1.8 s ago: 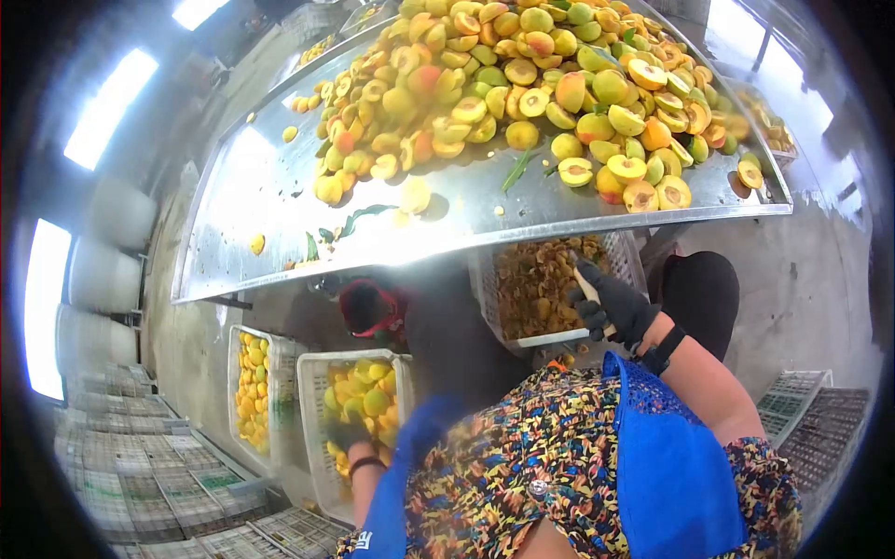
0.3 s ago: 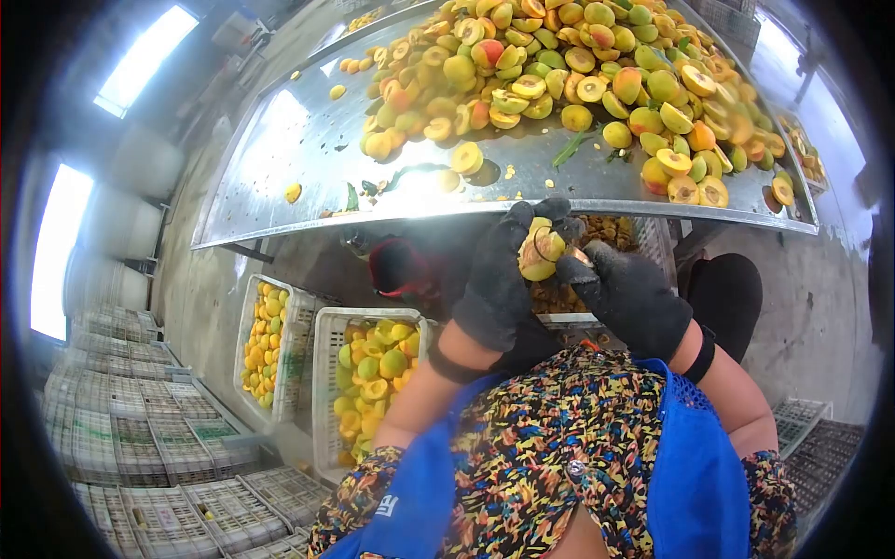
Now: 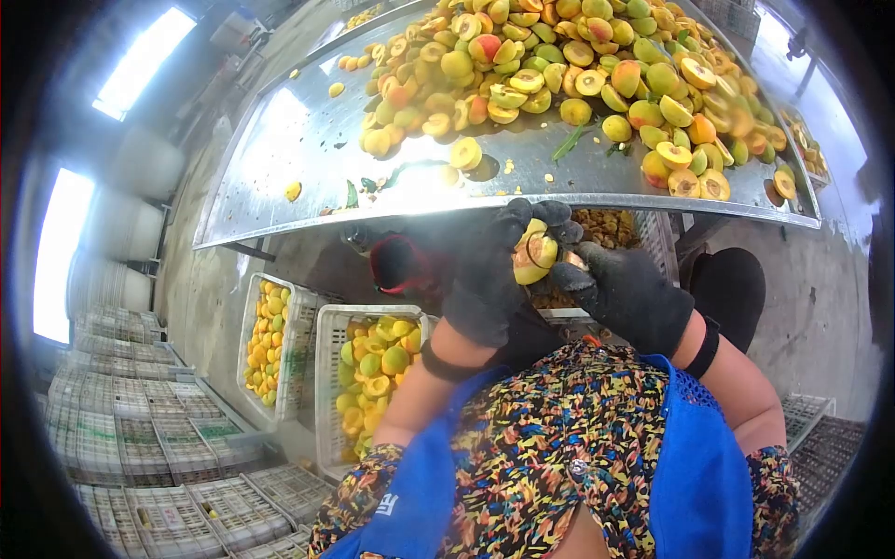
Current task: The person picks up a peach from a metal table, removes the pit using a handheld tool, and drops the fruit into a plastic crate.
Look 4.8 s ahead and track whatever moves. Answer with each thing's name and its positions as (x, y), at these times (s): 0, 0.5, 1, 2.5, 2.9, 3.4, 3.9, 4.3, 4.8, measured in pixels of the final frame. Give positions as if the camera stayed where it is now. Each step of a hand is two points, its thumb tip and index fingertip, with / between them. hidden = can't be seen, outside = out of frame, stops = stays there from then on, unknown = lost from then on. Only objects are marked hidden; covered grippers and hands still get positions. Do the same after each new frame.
wooden-handled pitting tool: (573, 259) (570, 273) (553, 290) (565, 313) (566, 313) (573, 296) (578, 280) (573, 302) (576, 285)
yellow-green peach half: (534, 253) (528, 253) (528, 253) (537, 257) (545, 255) (551, 251) (556, 234) (553, 248) (549, 240)
left hand: (547, 242)/(552, 218) (526, 214)/(542, 210) (518, 222)/(533, 210) (543, 220)/(550, 217) (556, 229)/(554, 219) (559, 226)/(564, 230) (534, 199)/(568, 215) (562, 223)/(568, 231) (522, 205)/(559, 212)
right hand: (571, 294)/(555, 267) (555, 281)/(554, 298) (548, 290)/(538, 307) (571, 350)/(544, 321) (571, 346)/(552, 327) (579, 307)/(557, 322) (577, 248)/(572, 304) (568, 264)/(575, 326) (578, 254)/(601, 307)

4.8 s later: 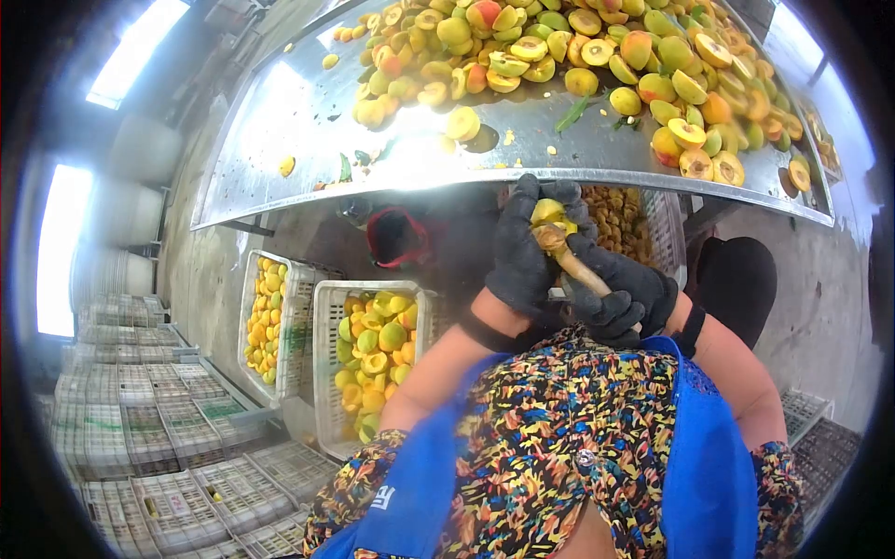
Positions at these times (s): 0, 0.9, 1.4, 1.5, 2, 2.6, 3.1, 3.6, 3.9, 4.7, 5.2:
wooden-handled pitting tool: (579, 270) (628, 243) (638, 252) (646, 244) (617, 240) (559, 228) (554, 229) (560, 243) (552, 239) (568, 290) (566, 307)
large pale yellow peach half: hidden hidden hidden hidden (510, 132) (528, 201) (524, 202) (530, 222) (526, 212) (522, 248) (533, 246)
left hand: (522, 181)/(562, 189) (398, 352)/(386, 357) (497, 55)/(479, 59) (519, 61)/(494, 64) (511, 129)/(509, 114) (521, 194)/(518, 164) (526, 190)/(511, 158) (539, 203)/(517, 168) (532, 197)/(515, 167) (528, 230)/(542, 214) (555, 229)/(546, 199)
right hand: (582, 236)/(605, 296) (628, 210)/(608, 246) (631, 218)/(620, 255) (638, 214)/(627, 251) (615, 253)/(608, 256) (557, 261)/(564, 246) (549, 269)/(546, 248) (554, 266)/(567, 258) (542, 267)/(547, 263) (567, 246)/(565, 321) (556, 282)/(552, 329)

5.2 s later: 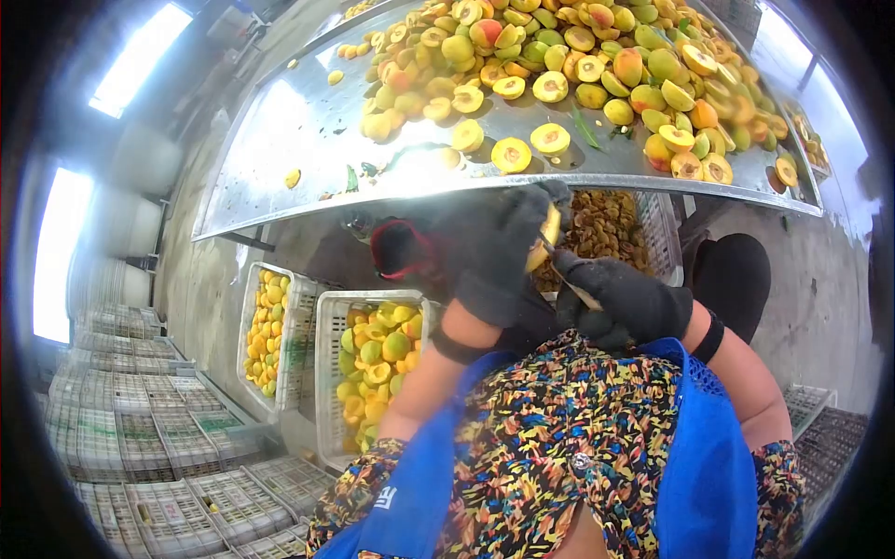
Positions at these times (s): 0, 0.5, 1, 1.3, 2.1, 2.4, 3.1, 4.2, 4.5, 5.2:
wooden-handled pitting tool: (576, 289) (575, 297) (576, 276) (586, 256) (605, 229) (629, 242) (643, 209) (577, 241) (578, 247) (576, 282)
large pale yellow peach half: (543, 238) (537, 225) (557, 235) (565, 215) (459, 217) (342, 349) hidden hidden hidden hidden
orange peach half: (510, 155) (510, 155) (510, 155) (510, 155) (510, 155) (510, 155) (522, 138) (564, 206) (559, 205) (558, 225)
left hand: (561, 222)/(553, 195) (567, 209)/(561, 194) (551, 203)/(565, 198) (547, 192)/(560, 174) (481, 223)/(458, 201) (344, 339)/(336, 338) (526, 156)/(516, 140) (543, 175)/(553, 167) (551, 176)/(561, 165) (558, 186)/(576, 197)
right hand: (568, 263)/(563, 314) (568, 254)/(570, 314) (576, 245)/(589, 295) (587, 228)/(605, 273) (612, 215)/(606, 260) (630, 231)/(623, 268) (636, 211)/(630, 232) (568, 262)/(563, 256) (569, 258)/(565, 254) (574, 297)/(557, 298)

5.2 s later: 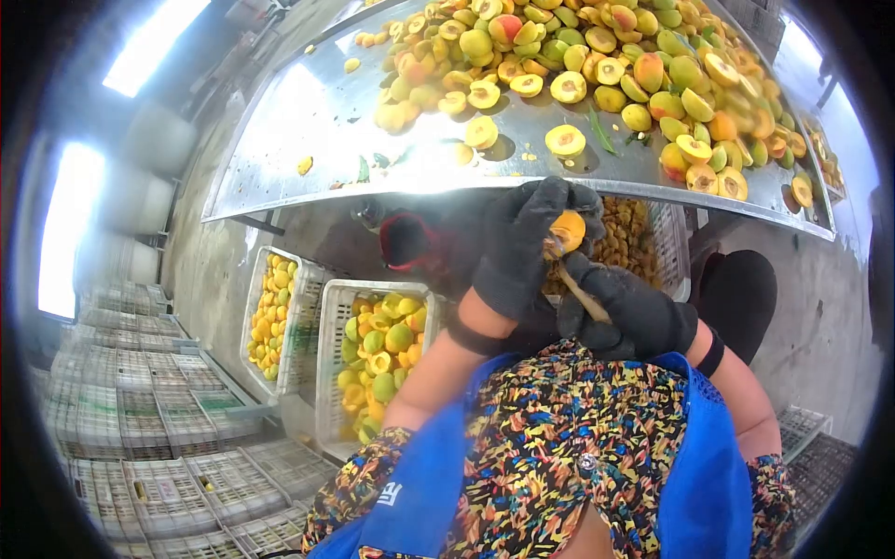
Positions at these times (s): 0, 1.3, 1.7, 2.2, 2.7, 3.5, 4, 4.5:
wooden-handled pitting tool: (579, 292) (576, 300) (572, 292) (597, 279) (632, 263) (643, 255) (630, 259) (587, 217)
orange peach half: (564, 235) (555, 258) (558, 249) (575, 227) (490, 210) hidden hidden hidden
yellow peach half: (565, 141) (565, 141) (565, 141) (565, 141) (565, 141) (565, 141) (581, 152) (551, 199)
left hand: (567, 193)/(585, 205) (584, 237)/(593, 238) (585, 237)/(588, 226) (542, 188)/(569, 192) (458, 180)/(481, 176) (326, 261)/(328, 249) (584, 170)/(583, 134) (546, 175)/(552, 144)
right hand: (576, 307)/(559, 306) (577, 325)/(561, 306) (573, 309)/(560, 320) (603, 248)/(604, 305) (638, 244)/(625, 276) (643, 270)/(649, 278) (624, 269)/(633, 274) (592, 258)/(594, 238)

